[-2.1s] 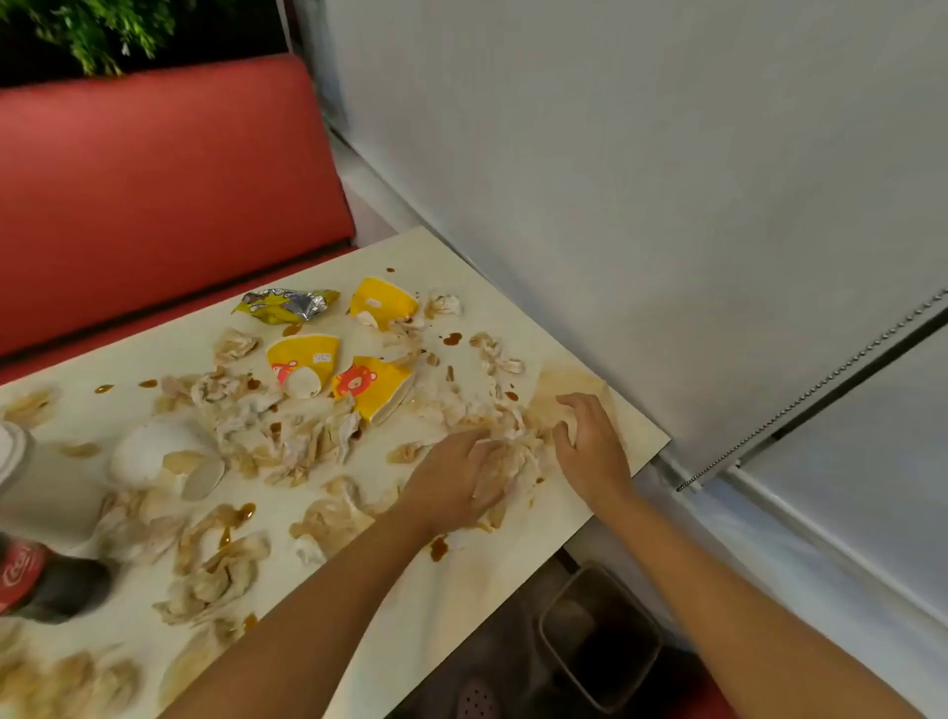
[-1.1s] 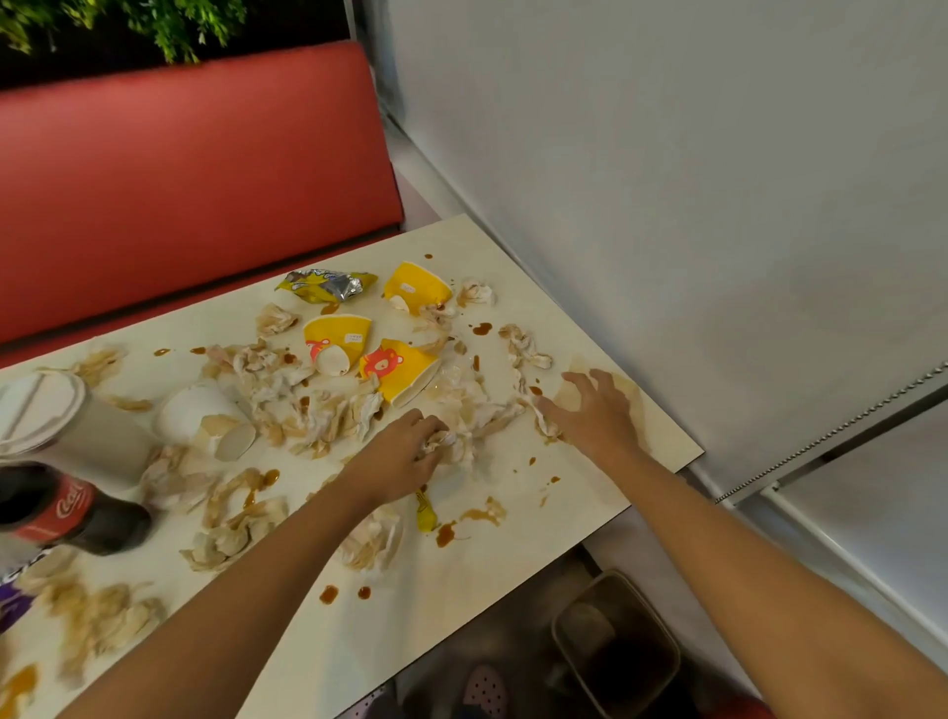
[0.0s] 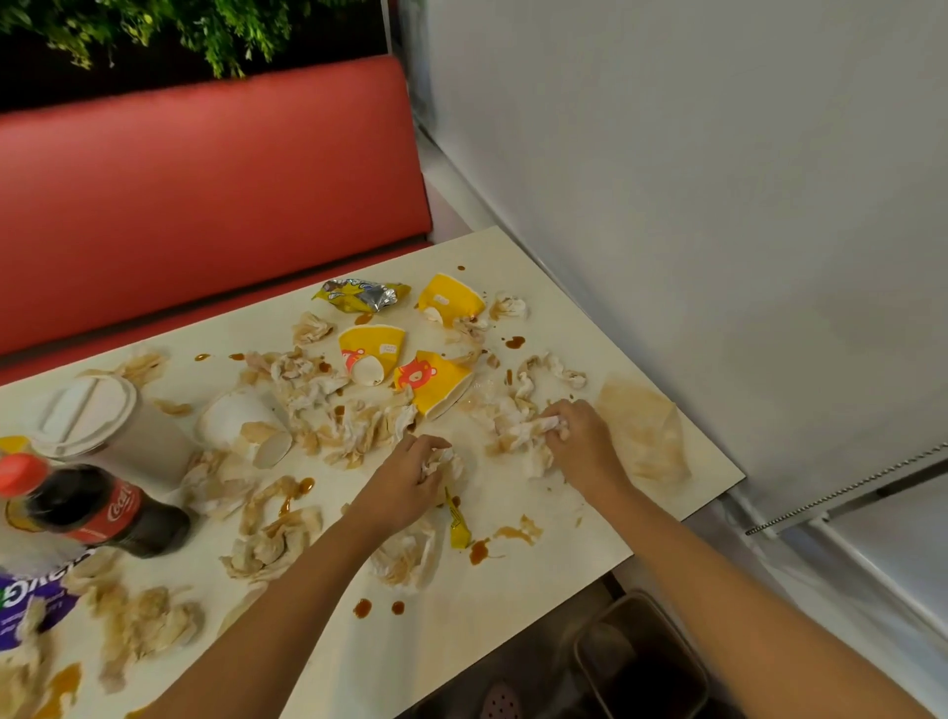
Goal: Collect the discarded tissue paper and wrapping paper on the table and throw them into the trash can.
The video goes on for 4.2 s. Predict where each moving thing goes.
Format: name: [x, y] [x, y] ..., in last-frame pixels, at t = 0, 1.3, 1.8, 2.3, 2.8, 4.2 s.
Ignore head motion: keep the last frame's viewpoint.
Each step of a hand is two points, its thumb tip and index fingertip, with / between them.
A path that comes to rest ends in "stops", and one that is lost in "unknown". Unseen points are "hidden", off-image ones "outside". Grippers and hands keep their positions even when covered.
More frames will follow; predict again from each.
crumpled white tissue: [441, 464] [464, 422] [557, 391] [680, 587] [700, 649] [663, 638]
stained twisted tissue: [533, 436] [561, 357] [664, 408] [910, 712] outside hidden
left hand: [439, 461]/[450, 439] [455, 424]/[475, 392] [551, 391]/[576, 363] [677, 579]/[699, 553] [691, 648]/[711, 620] [677, 641]/[658, 603]
right hand: [553, 425]/[542, 414] [566, 350]/[574, 338] [655, 370]/[668, 361] [784, 612]/[792, 592] [753, 698]/[763, 686] [707, 688]/[718, 679]

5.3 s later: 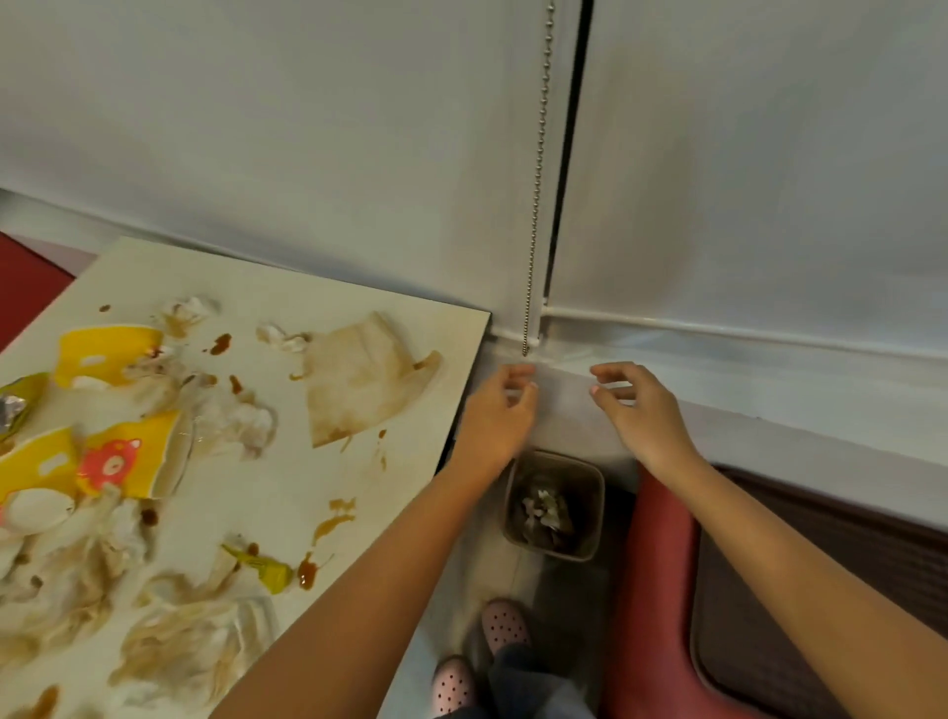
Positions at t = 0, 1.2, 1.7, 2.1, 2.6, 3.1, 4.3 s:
brown greasy wrapping paper: [363, 377] [380, 381] [343, 329] [276, 302] [303, 327] [335, 350] [636, 462]
white tissue with clear wrapper: [231, 420] [245, 412] [274, 424] [251, 418] [194, 425] [165, 412] [587, 465]
left hand: [530, 379]/[534, 364] [230, 422]/[188, 376] [249, 428]/[221, 394] [250, 492]/[240, 455] [160, 435]/[147, 397] [98, 409]/[84, 364] [580, 459]/[579, 430]
right hand: [593, 383]/[588, 366] [372, 403]/[360, 405] [328, 334]/[307, 320] [262, 299]/[239, 286] [271, 359]/[260, 345] [294, 325]/[281, 318] [648, 439]/[647, 430]

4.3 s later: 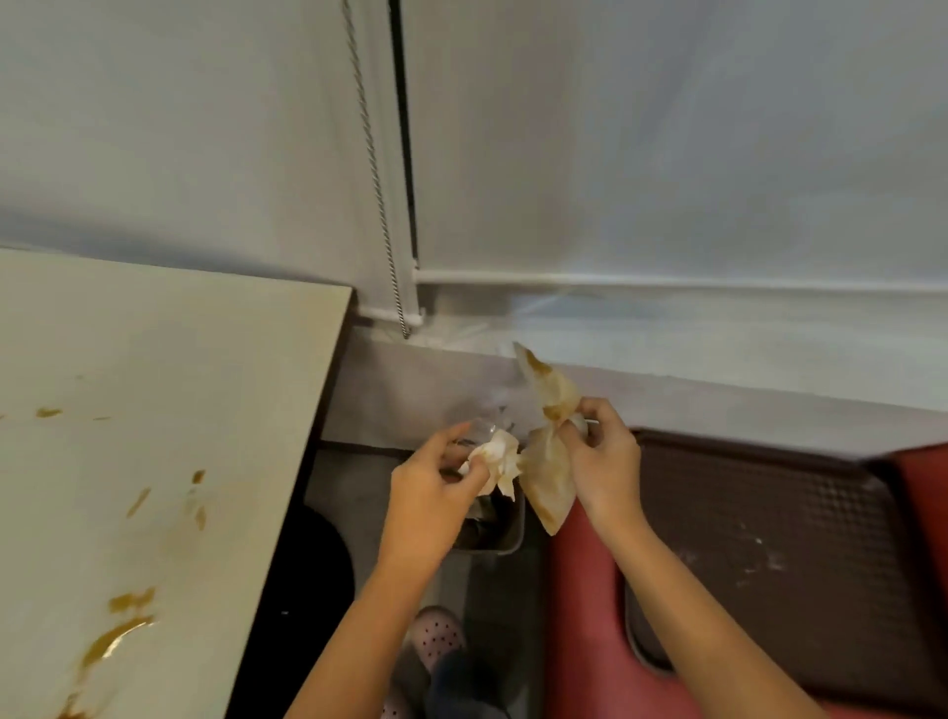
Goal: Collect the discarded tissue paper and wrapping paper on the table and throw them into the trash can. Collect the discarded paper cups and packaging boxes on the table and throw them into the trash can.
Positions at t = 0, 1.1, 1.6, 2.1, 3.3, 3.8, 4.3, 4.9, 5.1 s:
brown greasy wrapping paper: [550, 442] [469, 503] [469, 503] [469, 503] hidden hidden hidden hidden hidden
white tissue with clear wrapper: [495, 460] [457, 496] hidden hidden hidden hidden hidden hidden hidden
left hand: [483, 458]/[479, 420] [458, 468]/[451, 452] [483, 397]/[485, 380] [108, 460]/[134, 417] outside outside outside outside outside
right hand: [560, 417]/[558, 408] [499, 470]/[497, 462] [530, 392]/[526, 377] [281, 397]/[260, 390] outside outside outside outside outside

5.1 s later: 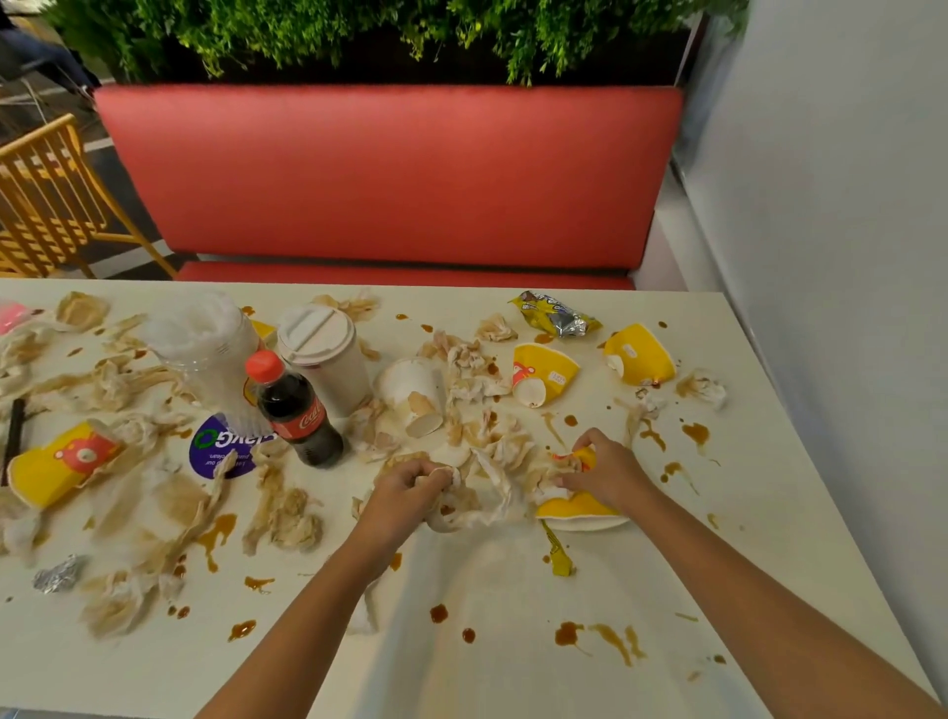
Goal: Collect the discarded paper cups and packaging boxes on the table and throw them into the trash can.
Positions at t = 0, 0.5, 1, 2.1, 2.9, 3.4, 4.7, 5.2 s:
large crumpled stained tissue: [474, 492] [495, 430] [638, 487] outside outside outside hidden hidden
flattened yellow paper cup: [579, 494] [624, 407] [859, 617] outside hidden hidden hidden hidden
left hand: [449, 467]/[454, 481] [473, 399]/[479, 414] [628, 444]/[629, 462] outside outside outside [444, 438]/[460, 436] [439, 411]/[424, 366]
right hand: [550, 478]/[575, 454] [608, 383]/[628, 352] [870, 572]/[943, 567] outside outside outside [547, 483]/[553, 464] [502, 416]/[506, 398]

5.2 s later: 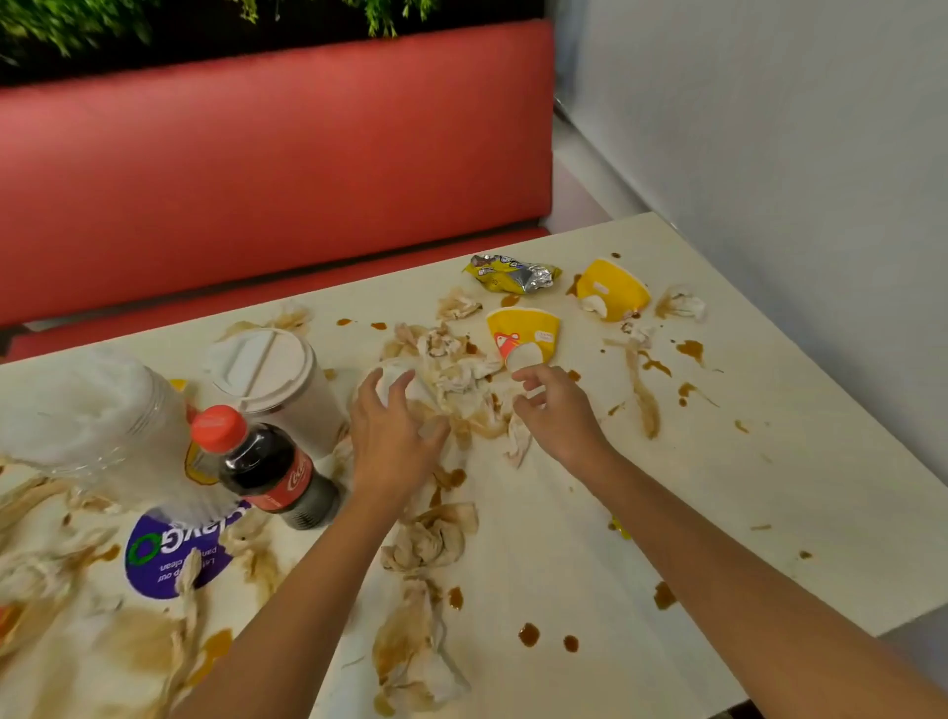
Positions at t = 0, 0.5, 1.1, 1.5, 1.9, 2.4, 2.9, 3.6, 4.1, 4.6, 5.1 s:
yellow paper cup with red logo: [523, 336] [516, 332] [523, 321] [753, 378] outside outside hidden hidden hidden hidden hidden
white paper cup: [400, 391] [380, 383] [430, 363] [579, 399] [861, 554] [871, 700] [752, 701] outside stops
left hand: [443, 412]/[406, 367] [424, 400]/[400, 370] [449, 371]/[401, 329] [637, 419]/[577, 365] outside/[935, 526] outside outside/[816, 706] outside outside [701, 397]/[713, 386] [559, 388]/[558, 364]
right hand: [515, 394]/[510, 374] [525, 318]/[540, 302] [504, 342]/[545, 315] [727, 399]/[772, 376] outside outside outside outside outside [803, 467]/[793, 453] [669, 405]/[660, 390]

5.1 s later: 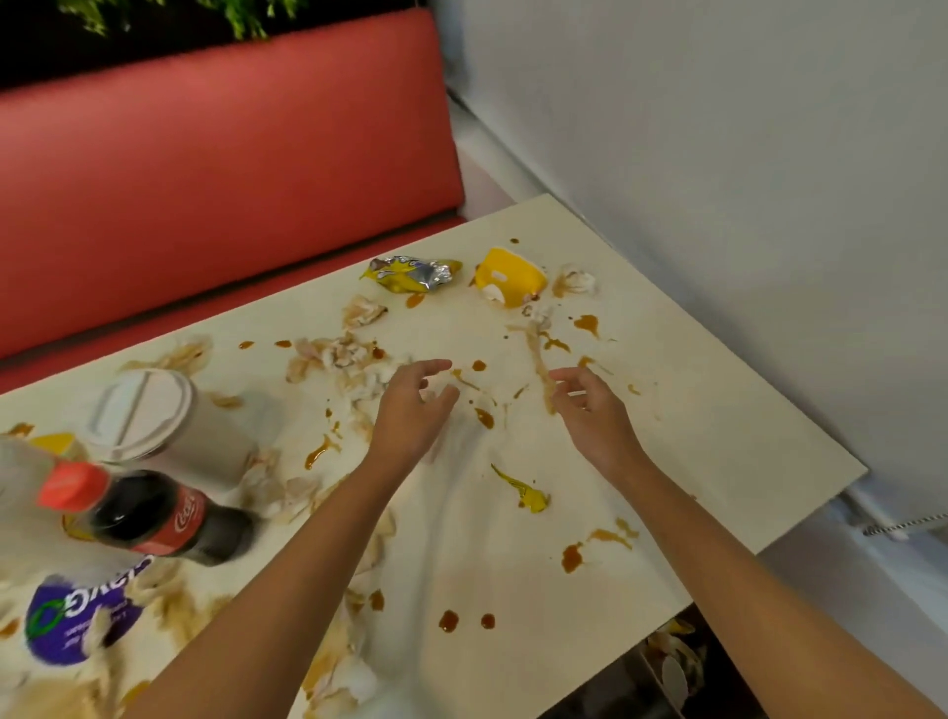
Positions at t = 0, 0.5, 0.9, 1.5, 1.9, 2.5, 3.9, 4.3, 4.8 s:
small stained tissue: [429, 417] [429, 412] [425, 400] [485, 399] [539, 469] [527, 440] [587, 395] [782, 561] [858, 622]
sauce-soaked tissue strip: [539, 353] [543, 364] [542, 372] [545, 369] [565, 362] [568, 339] [688, 403] [835, 663] [803, 686]
small white tissue wad: [575, 282] [575, 282] [575, 282] [575, 282] [575, 282] [575, 282] [716, 400] [885, 689] [823, 691]
left hand: [452, 383]/[451, 360] [436, 424]/[409, 399] [413, 407]/[409, 383] [464, 396]/[471, 379] [541, 473]/[521, 451] [519, 449]/[515, 442] [584, 393]/[584, 384] [785, 564]/[786, 549] [856, 627]/[860, 624]
right hand: [555, 384]/[549, 370] [541, 342]/[529, 330] [535, 333]/[523, 319] [545, 378]/[537, 369] [573, 355]/[560, 344] [579, 324]/[570, 302] [698, 397]/[692, 375] [859, 671]/[874, 652] [810, 681]/[831, 681]

